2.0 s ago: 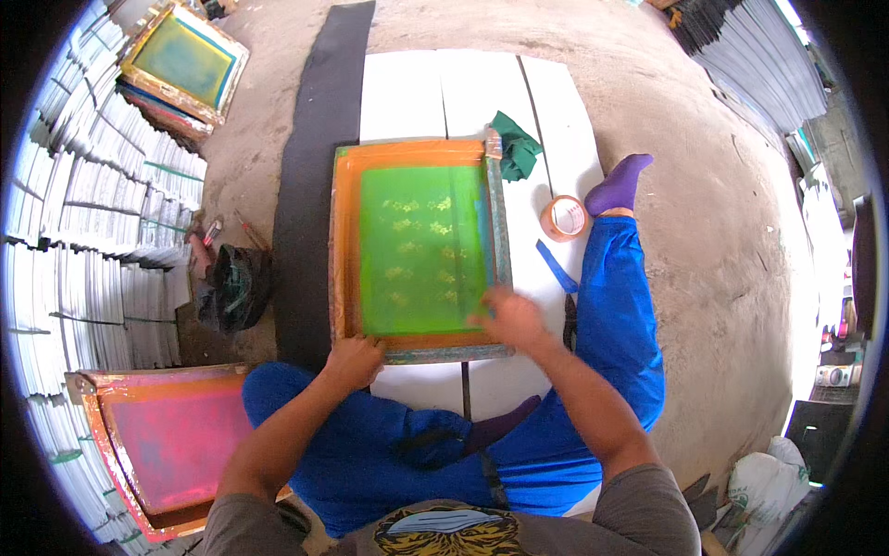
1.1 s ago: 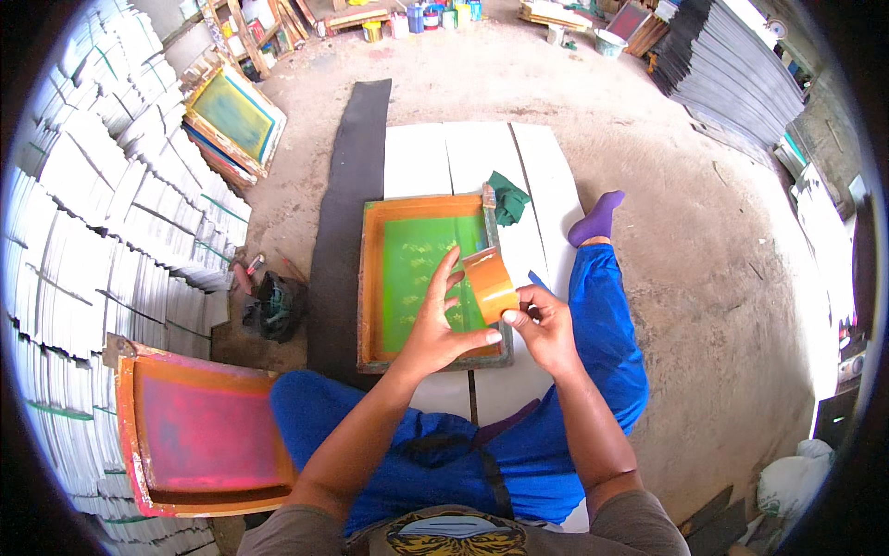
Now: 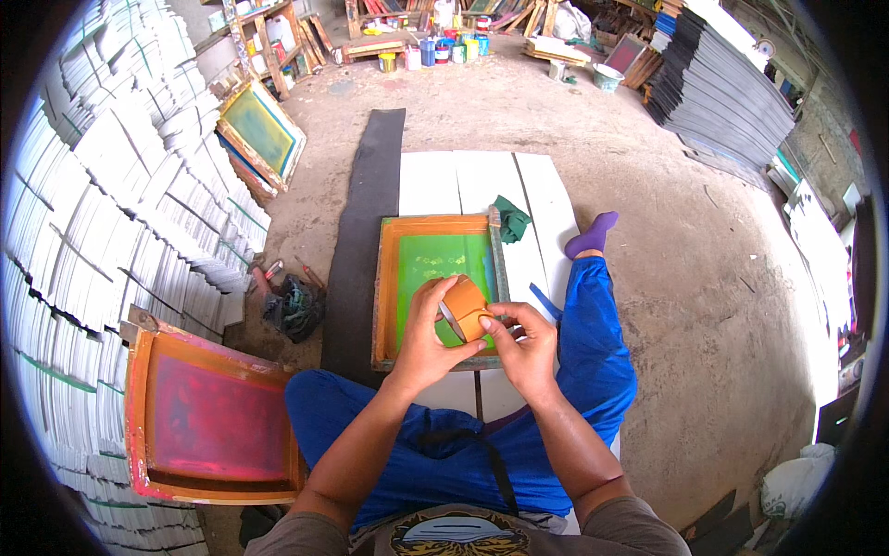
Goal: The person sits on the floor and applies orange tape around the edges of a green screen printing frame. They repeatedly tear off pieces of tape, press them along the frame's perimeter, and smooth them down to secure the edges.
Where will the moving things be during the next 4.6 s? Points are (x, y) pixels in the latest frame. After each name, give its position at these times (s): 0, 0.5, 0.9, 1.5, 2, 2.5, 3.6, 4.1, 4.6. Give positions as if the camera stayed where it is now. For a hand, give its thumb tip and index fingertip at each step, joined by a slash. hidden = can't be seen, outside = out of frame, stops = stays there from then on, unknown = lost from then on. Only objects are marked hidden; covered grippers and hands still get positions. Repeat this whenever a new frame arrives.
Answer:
roll of orange tape: (465, 309) (468, 321) (473, 359) (481, 337) (521, 329) (533, 339) (538, 352) (537, 352) (542, 345)
strip of orange tape: hidden hidden hidden hidden (439, 323) (446, 342) (455, 365) (453, 365) (447, 365)
left hand: (482, 345)/(456, 277) (482, 354)/(464, 296) (475, 356)/(472, 337) (457, 316)/(454, 317) (385, 310)/(384, 314) (378, 335)/(378, 340) (387, 368)/(380, 366) stops
right hand: (487, 321)/(491, 310) (493, 336)/(495, 333) (480, 345)/(485, 342) (475, 353)/(494, 324) (525, 338)/(528, 318) (538, 351)/(530, 331) (530, 375)/(527, 352) (526, 372)/(521, 357) (505, 388)/(511, 347)

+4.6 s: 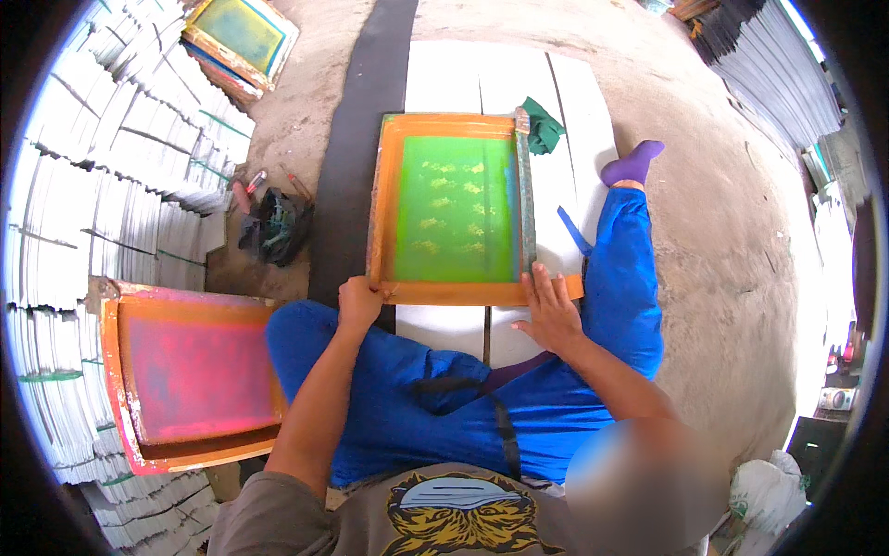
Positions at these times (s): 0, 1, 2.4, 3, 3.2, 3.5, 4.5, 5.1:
roll of orange tape: (568, 288) (568, 288) (568, 288) (568, 288) (568, 288) (568, 288) (581, 222) (580, 192)
blue utility knife: (574, 231) (567, 221) (535, 292) (530, 294) (531, 305) (533, 314) (583, 228) (562, 225)
strip of orange tape: (453, 293) (451, 290) (454, 289) (454, 288) (454, 286) (458, 283) (438, 275) (448, 224)
left hand: (387, 294)/(379, 289) (384, 291)/(373, 288) (386, 289)/(376, 285) (386, 288)/(377, 284) (386, 286)/(378, 283) (388, 285)/(379, 281) (366, 259)/(361, 257) (420, 211)/(413, 203)
right hand: (517, 325)/(529, 279) (566, 235)/(577, 225) (534, 313)/(538, 288) (533, 323)/(535, 290) (532, 333)/(535, 298) (535, 337)/(540, 304) (576, 237)/(587, 231) (554, 230)/(565, 217)

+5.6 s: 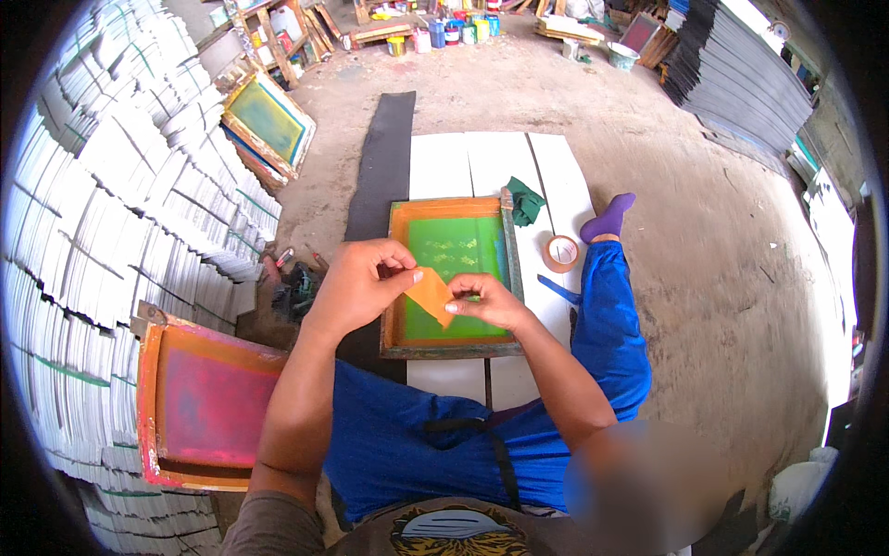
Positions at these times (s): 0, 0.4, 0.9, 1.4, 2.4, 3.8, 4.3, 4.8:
strip of orange tape: (431, 295) (439, 306) (447, 302) (454, 324) (409, 279) (430, 282) (432, 288) (426, 319)
left hand: (415, 276)/(410, 271) (383, 282)/(377, 279) (373, 290)/(369, 289) (389, 321)/(385, 320) (396, 278)/(388, 271) (417, 279)/(412, 275) (417, 288)/(411, 283) (399, 293)/(397, 288)
right hand: (445, 309)/(443, 300) (480, 326)/(483, 322) (523, 308)/(524, 306) (525, 320)/(528, 313) (534, 364)/(515, 345) (534, 366)/(514, 348) (482, 354)/(473, 321) (458, 346)/(461, 339)

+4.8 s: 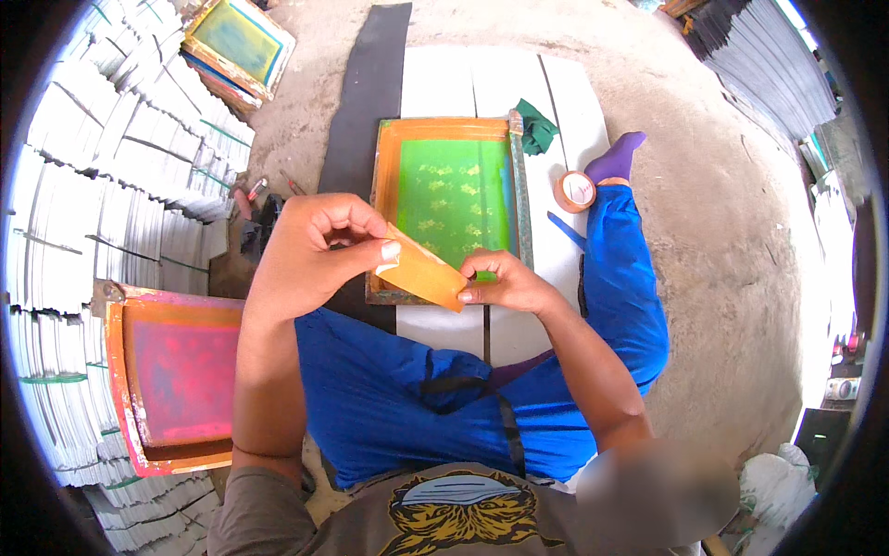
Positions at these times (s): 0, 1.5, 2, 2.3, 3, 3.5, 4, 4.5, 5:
strip of orange tape: (424, 272) (447, 270) (447, 274) (446, 281) (448, 277) (446, 283) (448, 289) (450, 290) (454, 285)
left hand: (391, 247)/(387, 240) (375, 277)/(368, 265) (378, 285)/(377, 281) (379, 292)/(380, 287) (380, 287)/(380, 281) (381, 291)/(382, 289) (381, 296)/(383, 296) (382, 298)/(382, 300) (394, 313)/(396, 288)
right hand: (459, 299)/(462, 290) (528, 273)/(530, 264) (524, 287)/(521, 281) (523, 294)/(519, 292) (525, 286)/(520, 285) (524, 297)/(519, 295) (524, 297)/(518, 299) (525, 299)/(517, 298) (517, 312)/(514, 283)

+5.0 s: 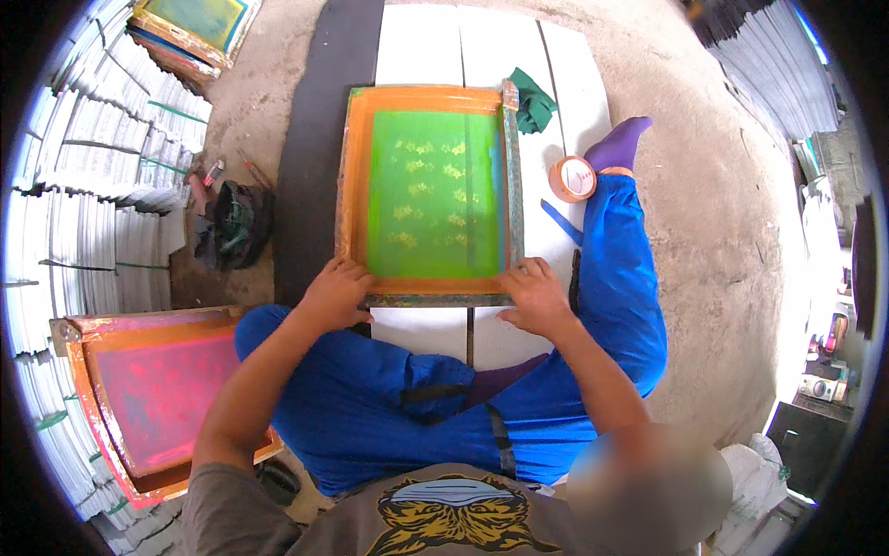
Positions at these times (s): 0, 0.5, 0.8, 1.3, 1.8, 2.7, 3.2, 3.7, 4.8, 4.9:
left hand: (368, 311)/(369, 283) (363, 305)/(371, 285) (359, 302)/(367, 284) (363, 302)/(368, 278) (351, 285)/(373, 264) (390, 302)/(420, 279) (407, 248)/(381, 215) (408, 273)/(354, 223) (375, 290)/(365, 265) (375, 290)/(365, 265)
right hand: (504, 311)/(501, 279) (506, 302)/(490, 276) (510, 297)/(491, 277) (510, 301)/(497, 276) (514, 290)/(501, 270) (484, 296)/(459, 276) (424, 257)/(434, 214) (500, 254)/(540, 234) (515, 293)/(508, 267) (515, 293)/(508, 268)

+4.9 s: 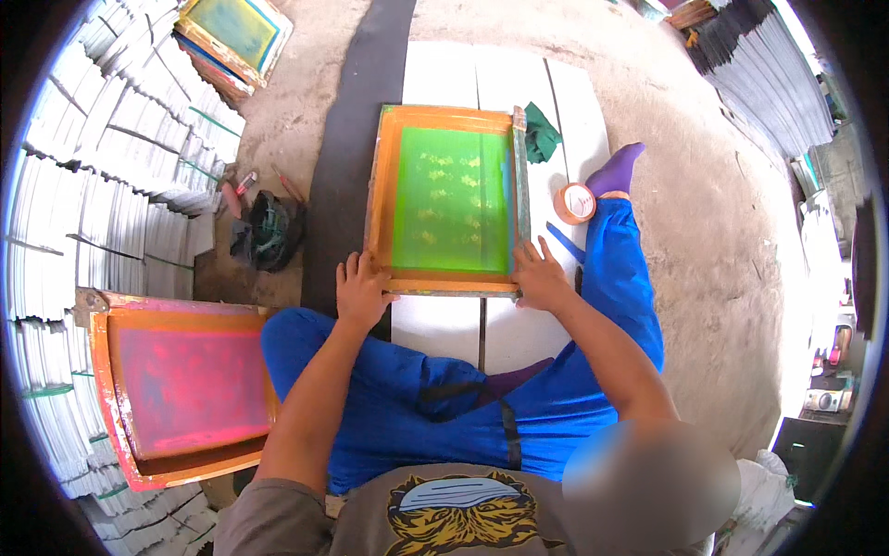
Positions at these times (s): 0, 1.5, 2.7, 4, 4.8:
left hand: (395, 299)/(387, 275) (512, 305)/(510, 283) (505, 307)/(514, 273) (381, 269)/(367, 272) (372, 247)/(365, 258)
right hand: (524, 306)/(517, 282) (529, 308)/(519, 283) (527, 312)/(520, 289) (413, 280)/(429, 279) (470, 273)/(491, 283)

